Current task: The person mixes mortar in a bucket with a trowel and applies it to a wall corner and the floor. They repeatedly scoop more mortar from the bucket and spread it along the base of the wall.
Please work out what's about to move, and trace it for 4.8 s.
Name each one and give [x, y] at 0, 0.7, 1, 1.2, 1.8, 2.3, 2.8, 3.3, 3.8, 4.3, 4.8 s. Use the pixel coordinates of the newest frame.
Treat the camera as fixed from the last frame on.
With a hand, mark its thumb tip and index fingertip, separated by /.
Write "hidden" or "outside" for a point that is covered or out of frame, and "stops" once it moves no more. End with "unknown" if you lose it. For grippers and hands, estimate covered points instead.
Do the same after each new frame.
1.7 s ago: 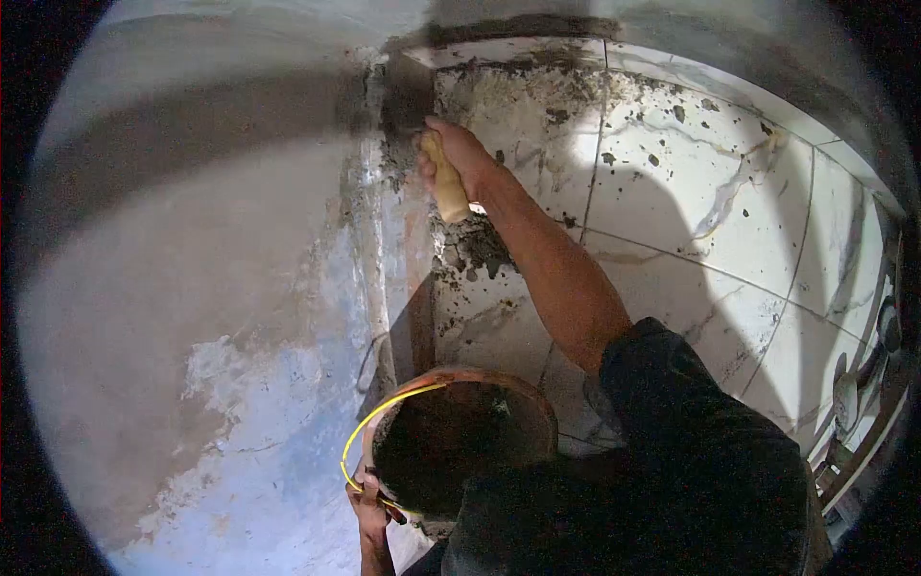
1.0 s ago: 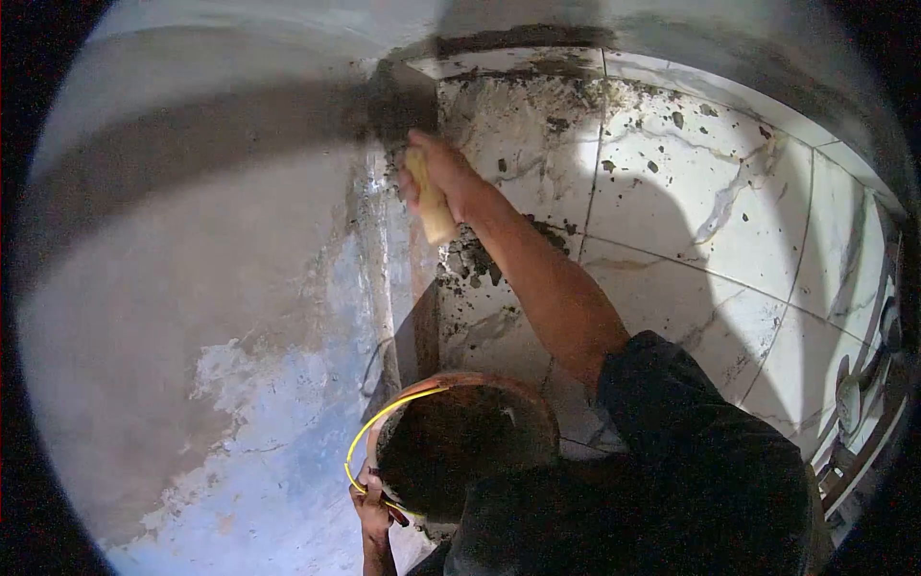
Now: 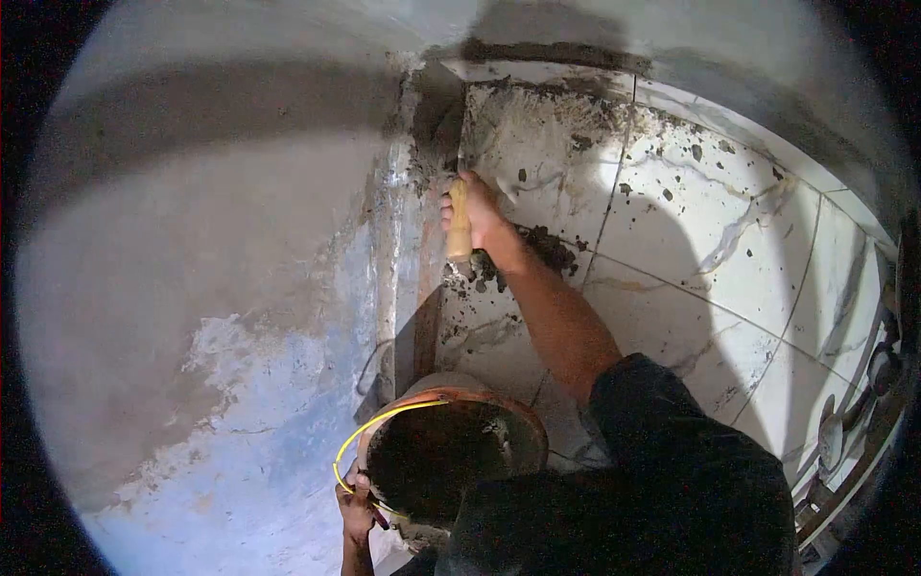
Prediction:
orange mortar bucket with yellow handle: [448, 455] [444, 455] [438, 460] [438, 461] [415, 471] [403, 484] [443, 469] [461, 457] [433, 453] [450, 476] [442, 456]
trowel with wooden handle: [453, 174] [456, 172] [445, 175] [435, 208] [465, 362] [493, 494] [494, 344] [481, 159] [521, 359] [514, 457] [509, 433]
red utility knife: [380, 518] [373, 520] hidden hidden hidden hidden hidden hidden hidden [421, 542] hidden
left hand: [363, 479]/[369, 464] [361, 479]/[368, 463] [357, 480]/[368, 459] [355, 478]/[370, 461] [387, 471]/[395, 459] [372, 487]/[379, 466] [383, 506]/[388, 492] [406, 515]/[405, 501] [375, 487]/[379, 471] [408, 493]/[403, 471] [378, 495]/[377, 475]
right hand: [462, 168]/[444, 191] [459, 165]/[455, 192] [450, 169]/[452, 196] [442, 200]/[445, 227] [559, 447]/[541, 415] [518, 525]/[523, 499] [490, 418]/[486, 352] [475, 202]/[498, 169] [548, 411]/[527, 376] [561, 457]/[558, 444] [565, 480]/[534, 444]

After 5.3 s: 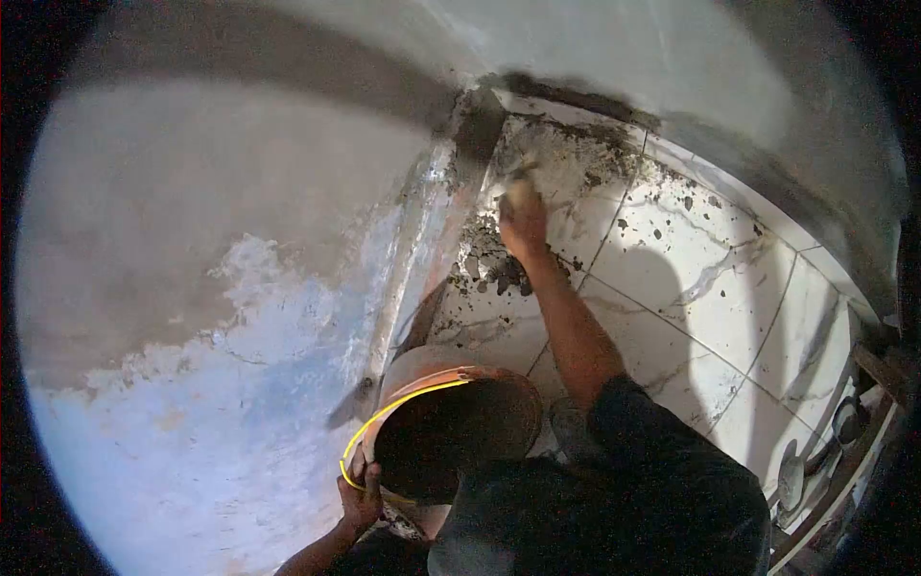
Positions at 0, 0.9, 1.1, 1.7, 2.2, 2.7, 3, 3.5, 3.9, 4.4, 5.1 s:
orange mortar bucket with yellow handle: [448, 426] [438, 414] [438, 413] [437, 412] [436, 411] [435, 412] [435, 413] [433, 416] [436, 404] [467, 410] [433, 415]
trowel with wooden handle: [514, 180] [492, 156] [488, 162] [493, 164] [494, 177] [487, 164] [497, 171] [501, 144] [520, 270] [512, 432] [537, 365]
red utility knife: hidden hidden hidden hidden hidden hidden hidden hidden hidden [433, 496] [388, 508]
left hand: [377, 465]/[368, 443] [361, 452]/[358, 432] [360, 449]/[359, 431] [359, 442]/[356, 424] [360, 441]/[357, 420] [356, 442]/[353, 419] [357, 442]/[355, 426] [357, 444]/[357, 421] [357, 429]/[355, 410] [423, 430]/[412, 409] [355, 445]/[357, 426]
right hand: [514, 200]/[536, 183] [504, 153]/[489, 165] [500, 159]/[485, 172] [505, 162]/[490, 177] [502, 176]/[486, 186] [497, 161]/[481, 181] [503, 169]/[492, 190] [500, 137]/[503, 168] [530, 305]/[542, 304] [544, 436]/[538, 424] [568, 406]/[544, 390]

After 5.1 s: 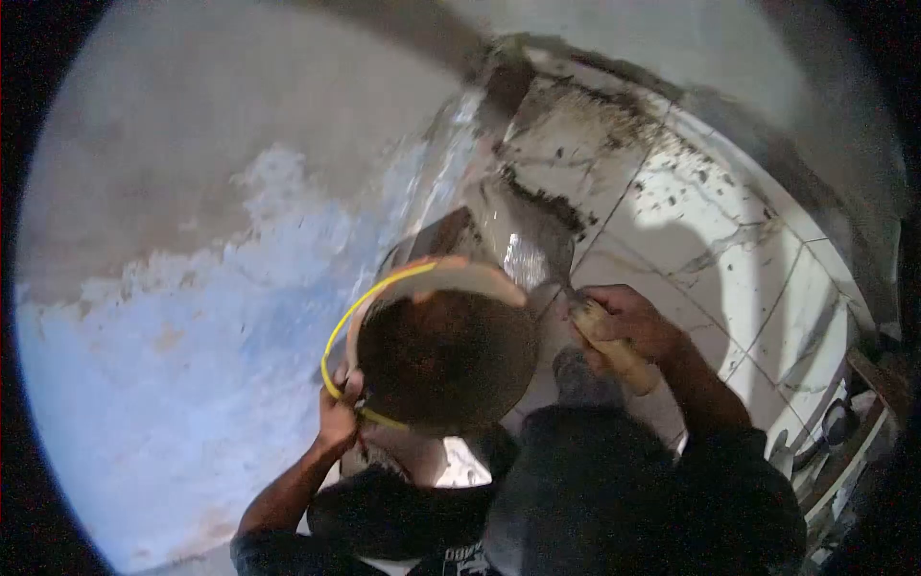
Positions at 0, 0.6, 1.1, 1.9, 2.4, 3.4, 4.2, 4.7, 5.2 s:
orange mortar bucket with yellow handle: [443, 347] [429, 373] [432, 356] [443, 363] [425, 365] [425, 358] [428, 349] stops
trowel with wooden handle: [561, 288] [525, 177] [519, 186] [485, 405] [608, 176] [505, 122] [491, 151] [505, 123] [534, 131]
red utility knife: [387, 446] [349, 455] hidden hidden hidden [345, 452] [346, 438] stops
left hand: [359, 373]/[362, 355] [353, 401]/[351, 381] [355, 382]/[355, 364] [390, 392]/[389, 388] [349, 401]/[342, 384] [354, 395]/[346, 375] [350, 379]/[343, 359] [350, 379]/[347, 361] [348, 369]/[345, 353]
right hand: [592, 330]/[565, 319] [504, 193]/[507, 188] [533, 214]/[526, 214] [507, 410]/[506, 400] [559, 229]/[563, 205] [515, 121]/[497, 135] [499, 148]/[485, 169] [511, 121]/[497, 139] [533, 139]/[532, 155]

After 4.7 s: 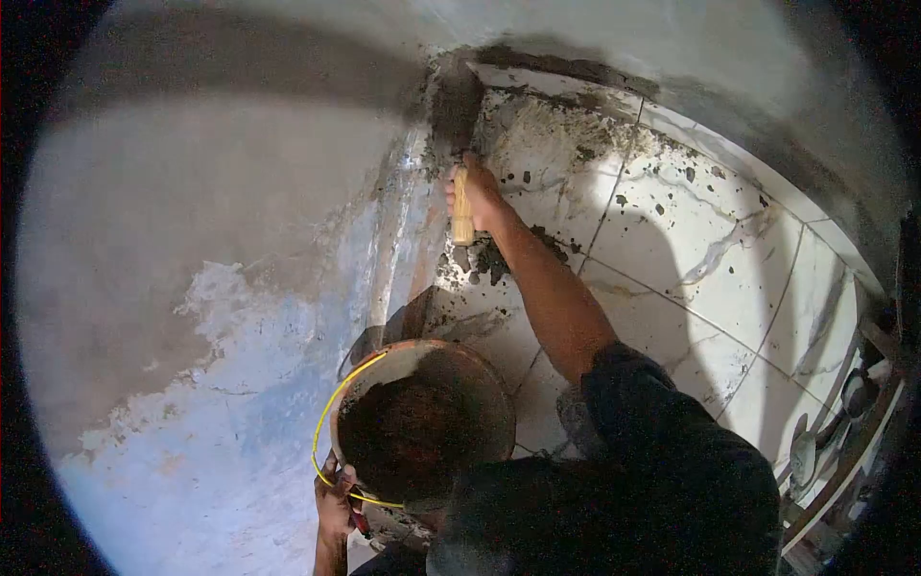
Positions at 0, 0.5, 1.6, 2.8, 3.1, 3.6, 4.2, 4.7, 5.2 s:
orange mortar bucket with yellow handle: [422, 422] [418, 421] [419, 423] [423, 424] [423, 423] [423, 426] [423, 442] [426, 453] [427, 452]
trowel with wooden handle: [459, 158] [493, 161] [459, 158] [477, 163] [465, 146] [466, 156] [463, 223] [454, 235] [440, 240]
left hand: [350, 469]/[344, 448] [346, 461]/[341, 441] [349, 468]/[342, 447] [352, 464]/[343, 444] [350, 465]/[340, 444] [352, 470]/[339, 446] [353, 482]/[345, 459] [362, 489]/[352, 464] [363, 488]/[353, 463]
right hand: [466, 154]/[453, 178] [493, 173]/[496, 189] [464, 155]/[452, 182] [485, 157]/[473, 180] [473, 137]/[460, 161] [473, 155]/[458, 172] [469, 214]/[452, 241] [456, 235]/[445, 259] [437, 254]/[437, 267]

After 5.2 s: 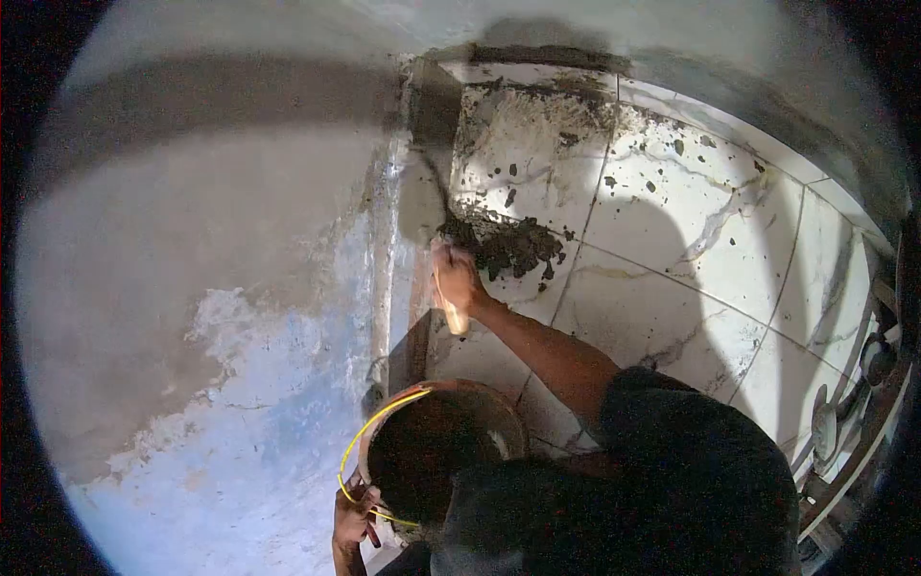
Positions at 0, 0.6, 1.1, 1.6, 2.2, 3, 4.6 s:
trowel with wooden handle: [435, 242] [458, 243] [443, 213] [450, 229] [422, 223] [427, 227] [450, 212]
right hand: [433, 256]/[434, 269] [446, 260]/[444, 263] [430, 258]/[442, 242] [439, 251]/[456, 239] [431, 258]/[448, 236] [436, 259]/[451, 240] [442, 243]/[444, 235]

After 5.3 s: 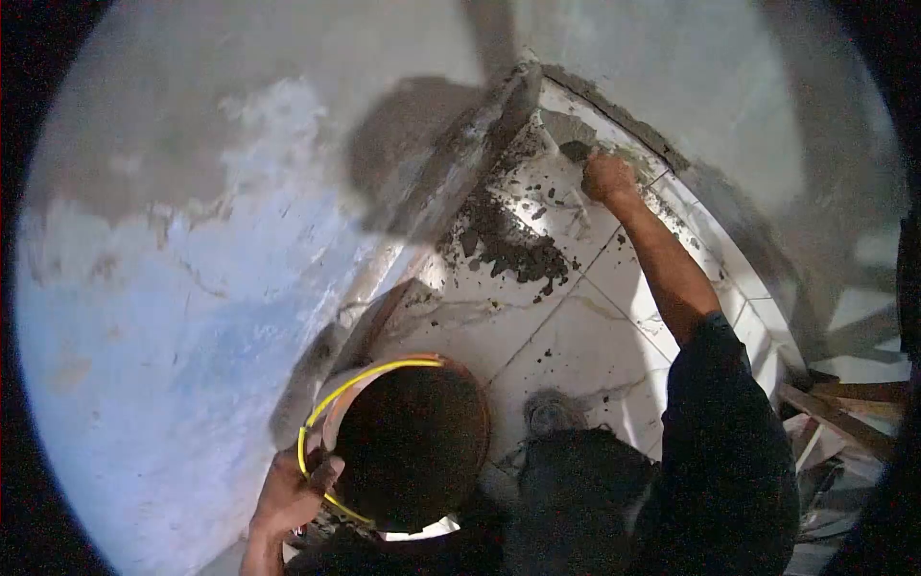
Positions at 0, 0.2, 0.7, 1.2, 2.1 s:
orange mortar bucket with yellow handle: [404, 442] [389, 447] [366, 462] [445, 389] [464, 372]
trowel with wooden handle: [581, 153] [555, 183] [621, 275] [656, 403] [724, 388]
red utility knife: [319, 522] [316, 522] [310, 520] [365, 470] [388, 450]
left hand: [337, 464]/[329, 458] [335, 462]/[325, 463] [321, 462]/[324, 464] [363, 403]/[368, 363] [368, 378]/[370, 351]
right hand: [591, 181]/[597, 169] [574, 218]/[574, 201] [608, 320]/[620, 298] [640, 404]/[644, 386] [720, 422]/[710, 395]

